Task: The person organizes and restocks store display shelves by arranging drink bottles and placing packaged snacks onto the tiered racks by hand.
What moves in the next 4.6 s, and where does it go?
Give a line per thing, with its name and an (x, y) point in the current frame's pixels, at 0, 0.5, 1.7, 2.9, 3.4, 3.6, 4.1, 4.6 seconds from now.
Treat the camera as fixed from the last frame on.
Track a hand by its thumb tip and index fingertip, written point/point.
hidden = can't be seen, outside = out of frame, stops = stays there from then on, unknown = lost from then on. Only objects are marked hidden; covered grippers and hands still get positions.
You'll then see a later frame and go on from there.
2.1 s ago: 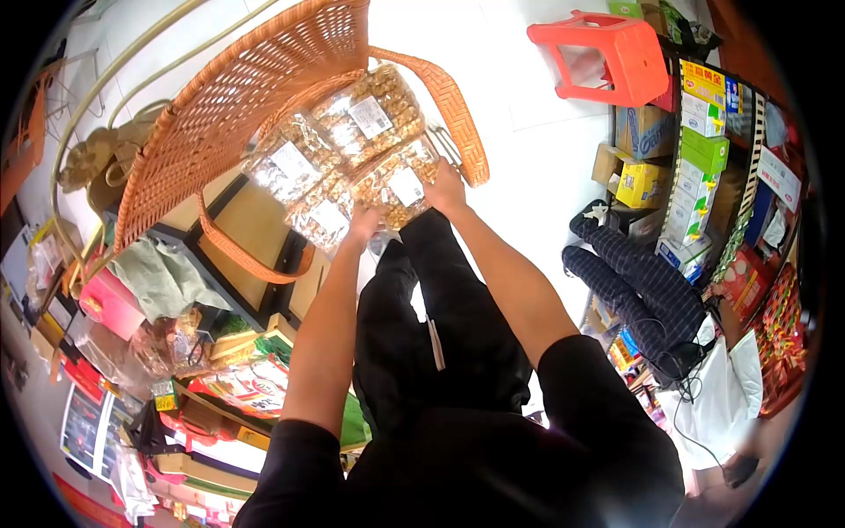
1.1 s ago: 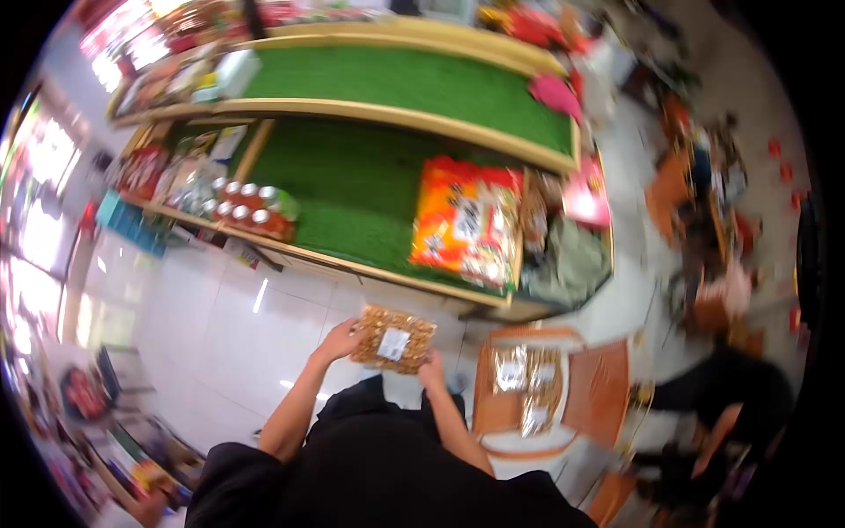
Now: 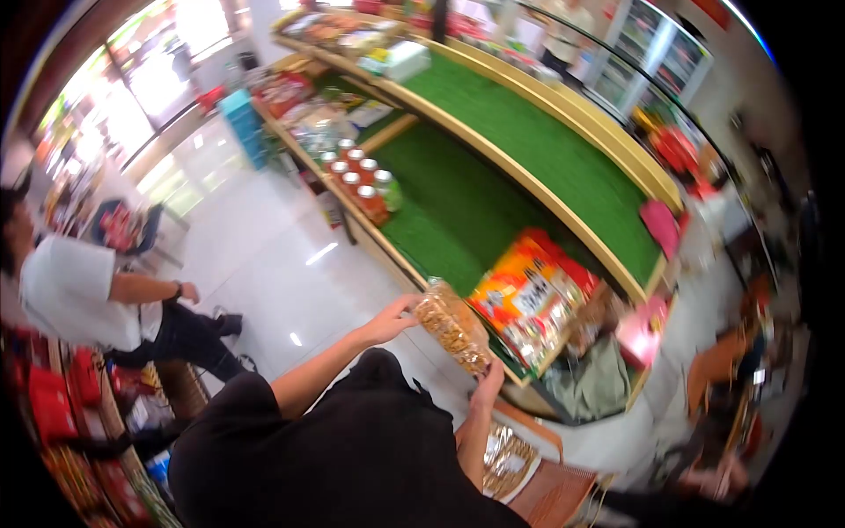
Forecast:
clear pack of golden pastries: (454, 327) (502, 353) (632, 241) stops
left hand: (421, 322)/(424, 306) (480, 347)/(478, 333) (610, 232)/(603, 227) (590, 241)/(593, 224) (506, 402)/(508, 401) (476, 428)/(477, 421) (489, 436)/(496, 425) (498, 424)/(497, 416)
right hand: (495, 361)/(486, 359) (536, 370)/(531, 373) (644, 274)/(647, 268) (450, 505)/(449, 503) (482, 462)/(477, 459) (483, 461)/(475, 460) (471, 458)/(468, 458) (484, 466)/(482, 467)

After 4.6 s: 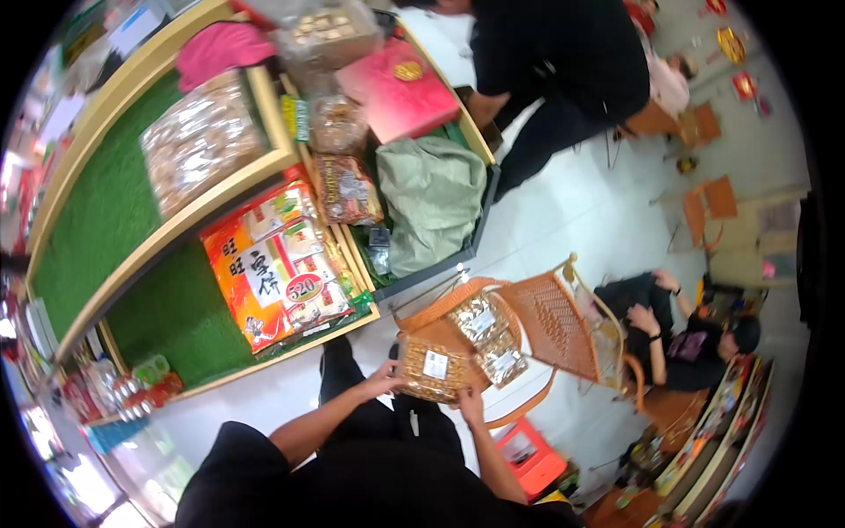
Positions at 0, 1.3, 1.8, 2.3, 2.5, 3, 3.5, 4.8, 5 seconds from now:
clear pack of golden pastries: (434, 368) (116, 205) (137, 199) (125, 204) stops
clear pack of golden pastries: (500, 360) (500, 360) (500, 360) (500, 360) (504, 359) (476, 375) (383, 408) (77, 342) (60, 274)
left hand: (407, 381)/(401, 365) (99, 247)/(93, 235) (107, 245)/(103, 236) (201, 288)/(196, 281) (390, 352)/(392, 349) (470, 378)/(463, 375) (360, 416)/(364, 418) (83, 376)/(68, 366) (57, 303)/(48, 298)
right hand: (459, 391)/(462, 387) (276, 328)/(274, 311) (371, 388)/(386, 370) (467, 395)/(471, 382) (500, 376)/(504, 365) (490, 375)/(503, 368) (403, 415)/(408, 405) (106, 374)/(71, 335) (86, 299)/(61, 262)

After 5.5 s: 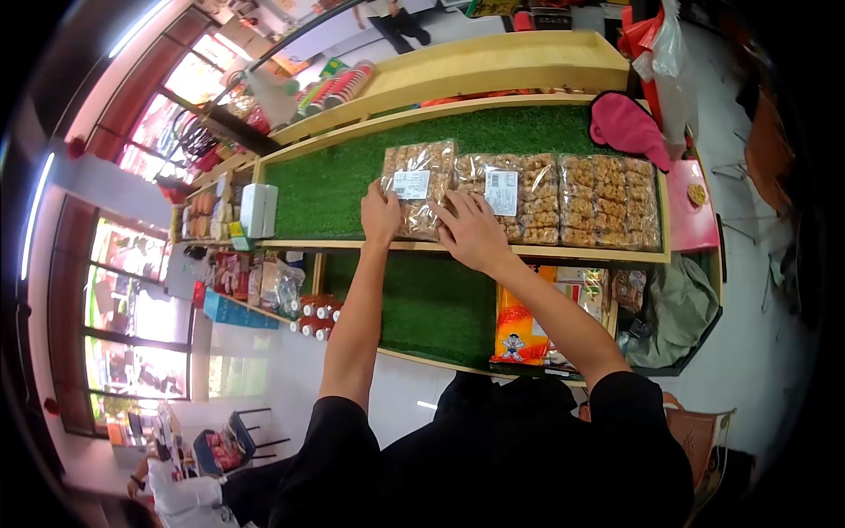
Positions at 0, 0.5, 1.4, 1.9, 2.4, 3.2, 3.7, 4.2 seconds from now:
clear pack of golden pastries: (641, 425) (641, 425) (641, 425) (641, 425) (641, 425) (641, 425) (637, 423) (592, 443)
left hand: (392, 194)/(383, 184) (403, 210)/(394, 194) (448, 232)/(440, 202) (531, 422)/(536, 417) (586, 428)/(582, 428) (607, 430)/(606, 430) (627, 426)/(620, 427) (600, 438)/(604, 429)
right hand: (449, 231)/(437, 206) (458, 231)/(445, 215) (508, 427)/(510, 421) outside (585, 506)/(587, 501) (631, 451)/(631, 450) (642, 439)/(652, 438) (575, 458)/(572, 456)

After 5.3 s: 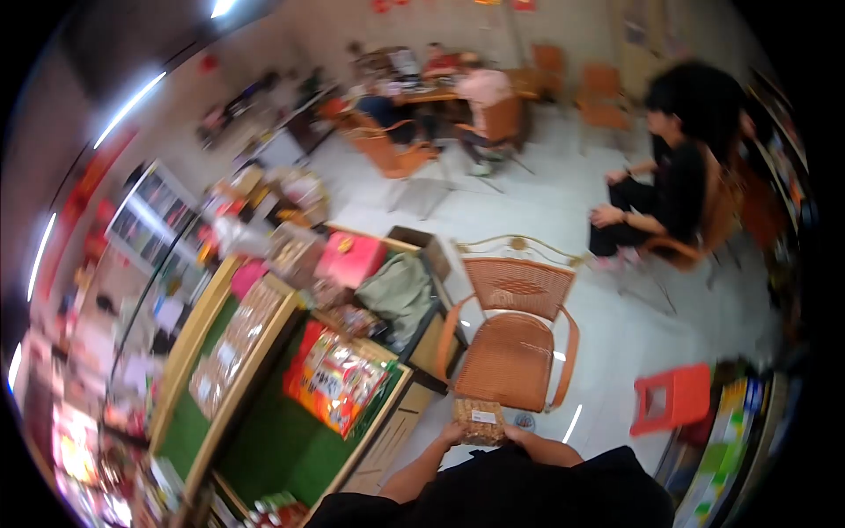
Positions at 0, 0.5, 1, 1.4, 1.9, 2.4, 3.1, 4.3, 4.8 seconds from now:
clear pack of golden pastries: (479, 421) (410, 501) (324, 513) (315, 431) (298, 408) (191, 433) (193, 417) stops
left hand: (467, 424)/(464, 423) (396, 513)/(404, 512) outside/(319, 527) (296, 449)/(298, 445) (275, 426)/(278, 419) (186, 457)/(182, 450) (190, 441)/(186, 436) (277, 503)/(279, 504) outside
right hand: (498, 427)/(500, 436) (422, 491)/(431, 494) (337, 499)/(349, 501) (342, 435)/(343, 432) (317, 420)/(316, 413) (207, 439)/(200, 429) (215, 434)/(203, 420) (304, 452)/(303, 449) outside

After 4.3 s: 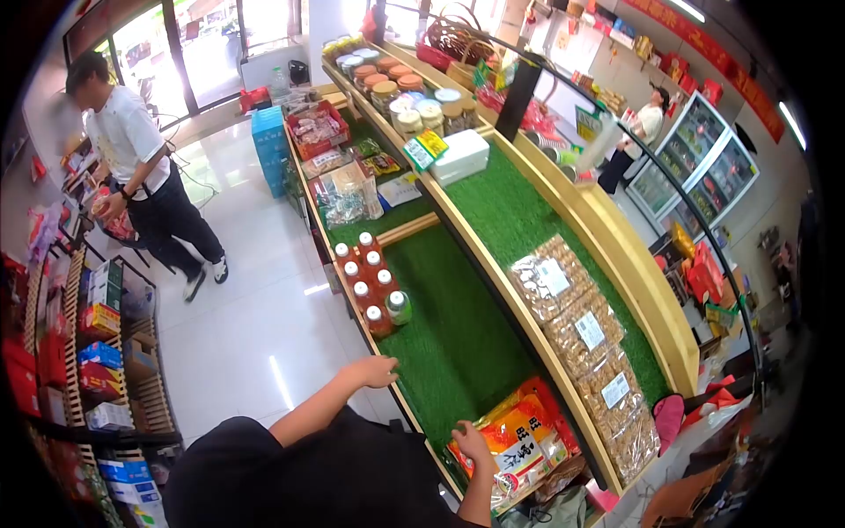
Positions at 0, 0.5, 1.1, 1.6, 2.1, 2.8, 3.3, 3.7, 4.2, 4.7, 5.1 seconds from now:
left hand: (395, 380)/(395, 369) (347, 398)/(339, 401) (379, 352)/(382, 344) (377, 325)/(378, 302) (380, 328)/(389, 307) (388, 328)/(382, 315) (377, 329)/(374, 310) (377, 331)/(375, 310) (378, 323)/(377, 308) (385, 334)/(384, 322) (381, 331)/(385, 314)
right hand: (454, 431)/(459, 422) (295, 344)/(295, 340) (357, 345)/(358, 338) (404, 331)/(409, 322) (447, 348)/(461, 336) (463, 368)/(470, 366) (466, 368)/(476, 365) (465, 365)/(476, 362) (404, 305)/(408, 302) (389, 296)/(401, 291) (386, 297)/(408, 295)

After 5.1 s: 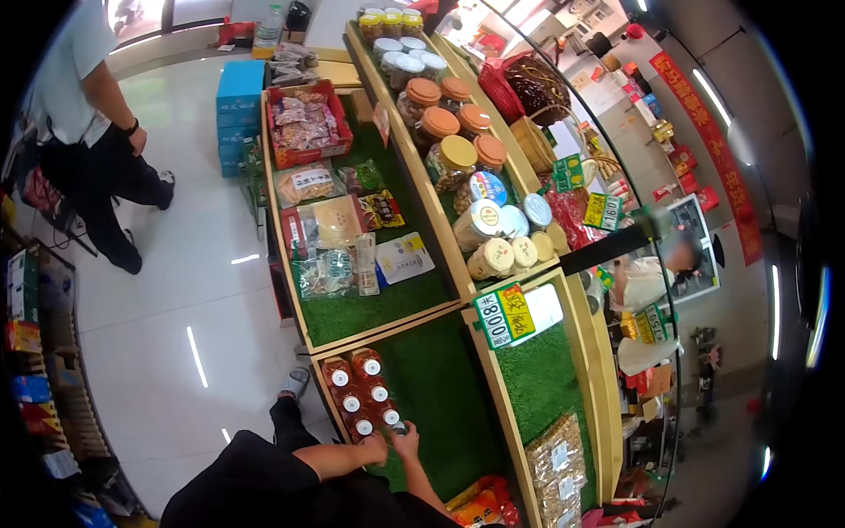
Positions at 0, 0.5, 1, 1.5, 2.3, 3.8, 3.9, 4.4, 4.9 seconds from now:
green-label drink bottle: (400, 428) (396, 435) (450, 486) (500, 497) (559, 440) stops
amber tea bottle with white cap: hidden hidden hidden hidden hidden (390, 462) (389, 458) (427, 451) (478, 437)
left hand: (377, 462)/(377, 435) (379, 463)/(384, 436) (438, 504)/(453, 488) (495, 509)/(510, 489) (557, 457)/(581, 431) (385, 471)/(390, 452) (383, 466)/(391, 449) (385, 462)/(389, 451) (487, 477)/(493, 465)
right hand: (387, 430)/(405, 421) (397, 451)/(410, 441) (452, 503)/(458, 501) (506, 527)/(518, 520) (575, 436)/(580, 435) (388, 487)/(392, 466) (383, 478)/(390, 458) (365, 458)/(374, 438) (458, 467)/(485, 446)

